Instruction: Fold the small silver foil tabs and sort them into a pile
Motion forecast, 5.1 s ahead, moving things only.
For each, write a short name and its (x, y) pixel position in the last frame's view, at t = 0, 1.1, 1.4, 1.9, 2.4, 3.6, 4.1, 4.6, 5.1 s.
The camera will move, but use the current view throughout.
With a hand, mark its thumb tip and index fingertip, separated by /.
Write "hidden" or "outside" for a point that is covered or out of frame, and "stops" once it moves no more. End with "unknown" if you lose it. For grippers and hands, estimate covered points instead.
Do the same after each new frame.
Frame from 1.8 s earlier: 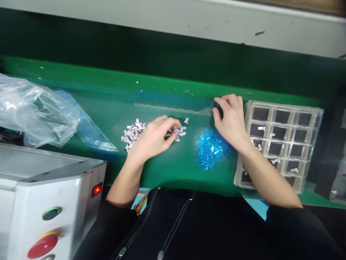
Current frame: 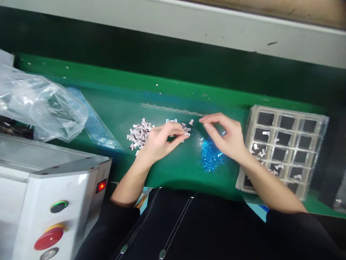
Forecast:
small silver foil tab: (187, 134) (193, 135) (193, 136) (193, 141) hidden hidden hidden hidden hidden
small silver foil tab: hidden hidden hidden hidden hidden (177, 130) (181, 131) (190, 133) (193, 135)
left hand: (187, 135)/(183, 131) (193, 139)/(189, 135) (193, 140)/(189, 135) (194, 144)/(190, 138) (160, 132)/(158, 129) (177, 131)/(175, 132) (186, 133)/(178, 131) (193, 137)/(188, 136) (194, 139)/(189, 138)
right hand: (205, 124)/(202, 125) (198, 133)/(194, 136) (197, 133)/(191, 134) (196, 139)/(186, 132) (199, 131)/(192, 129) (219, 111)/(215, 102) (222, 109)/(218, 110) (198, 134)/(193, 134) (196, 133)/(193, 135)

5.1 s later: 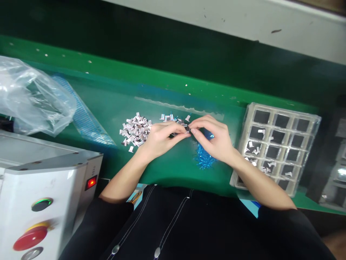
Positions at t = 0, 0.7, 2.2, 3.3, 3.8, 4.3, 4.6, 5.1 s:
small silver foil tab: hidden hidden hidden hidden (170, 119) (178, 124) (181, 125) (189, 131)
left hand: (190, 135)/(185, 134) (191, 137)/(185, 135) (183, 132)/(179, 126) (157, 123)/(157, 125) (171, 123)/(171, 122) (179, 129)/(177, 122) (181, 130)/(177, 121) (187, 134)/(186, 132)
right hand: (193, 129)/(189, 131) (193, 129)/(189, 130) (194, 129)/(185, 124) (215, 110)/(211, 100) (216, 108)/(210, 100) (217, 106)/(210, 99) (216, 106)/(211, 105) (194, 126)/(192, 127)

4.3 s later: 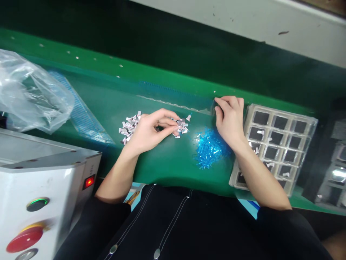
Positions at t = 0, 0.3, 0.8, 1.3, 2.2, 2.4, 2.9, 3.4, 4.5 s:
small silver foil tab: (179, 123) (182, 125) (190, 131) (191, 130) (191, 131) hidden hidden hidden hidden
left hand: (181, 128)/(178, 121) (182, 129)/(178, 121) (188, 133)/(187, 132) (189, 134)/(187, 133) (189, 134)/(190, 132) (176, 123)/(173, 118) (155, 125)/(153, 124) (157, 126)/(156, 124) (166, 122)/(172, 122)
right hand: (218, 107)/(211, 100) (217, 106)/(212, 106) (196, 126)/(194, 127) (195, 128)/(193, 130) (194, 131)/(185, 125) (197, 126)/(190, 123) (199, 122)/(191, 120) (217, 109)/(212, 98) (215, 110)/(209, 101)

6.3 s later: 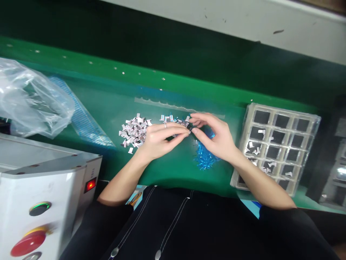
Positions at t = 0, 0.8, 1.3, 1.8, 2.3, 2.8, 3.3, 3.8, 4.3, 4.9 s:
small silver foil tab: hidden hidden hidden (163, 126) hidden hidden hidden hidden (178, 129) (184, 121)
left hand: (187, 134)/(190, 134) (155, 127)/(150, 121) (149, 123)/(151, 126) (160, 122)/(160, 125) (195, 151)/(195, 155) (195, 151)/(197, 154) (197, 155)/(197, 158) (197, 153)/(198, 156) (177, 128)/(170, 130) (183, 122)/(180, 121)
right hand: (193, 130)/(188, 119) (196, 124)/(191, 123) (208, 114)/(207, 108) (214, 125)/(215, 110) (208, 131)/(211, 115) (215, 120)/(216, 108) (218, 119)/(218, 108) (222, 112)/(225, 105) (212, 114)/(210, 110) (211, 110)/(208, 101)

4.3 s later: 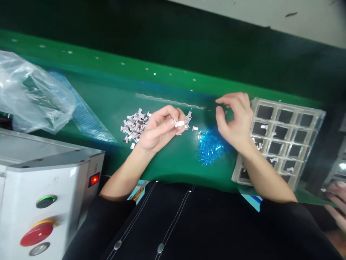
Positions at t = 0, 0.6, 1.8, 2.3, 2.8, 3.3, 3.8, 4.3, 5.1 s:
small silver foil tab: (180, 123) (186, 116) (192, 120) (195, 119) (195, 121) (194, 123) (191, 122) hidden hidden
left hand: (180, 122)/(172, 125) (186, 117)/(183, 116) (192, 124)/(189, 121) (192, 125)/(188, 121) (193, 125)/(188, 122) (194, 126)/(191, 121) (189, 124)/(192, 124) (168, 117)/(173, 114) (151, 117)/(151, 117)
right hand: (214, 109)/(213, 105) (213, 105)/(210, 96) (200, 118)/(199, 118) (199, 119)/(197, 121) (201, 117)/(196, 112) (195, 124)/(192, 118) (195, 124)/(192, 116) (210, 107)/(205, 93) (214, 104)/(210, 100)

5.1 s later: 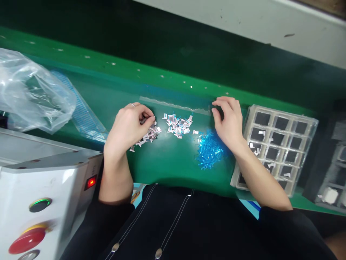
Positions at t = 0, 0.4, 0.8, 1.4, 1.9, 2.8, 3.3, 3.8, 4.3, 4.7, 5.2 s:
small silver foil tab: hidden (155, 117) (179, 118) (194, 125) (195, 127) hidden hidden hidden hidden hidden hidden
small silver foil tab: hidden hidden hidden hidden hidden hidden hidden hidden (180, 122) (188, 128) (192, 129)
left hand: (152, 119)/(153, 120) (154, 116)/(155, 115) (182, 121)/(177, 120) (193, 129)/(193, 129) (194, 130)/(195, 131) (151, 120)/(150, 118) (155, 124)/(155, 121) (157, 120)/(155, 122) (181, 123)/(178, 124) (188, 131)/(187, 131) (191, 133)/(190, 133)
right hand: (215, 109)/(211, 105) (219, 105)/(215, 107) (211, 110)/(211, 112) (198, 123)/(197, 124) (197, 124)/(193, 119) (200, 124)/(190, 125) (214, 111)/(210, 97) (217, 110)/(212, 100) (217, 109)/(214, 110) (196, 127)/(194, 126) (195, 128)/(193, 130)

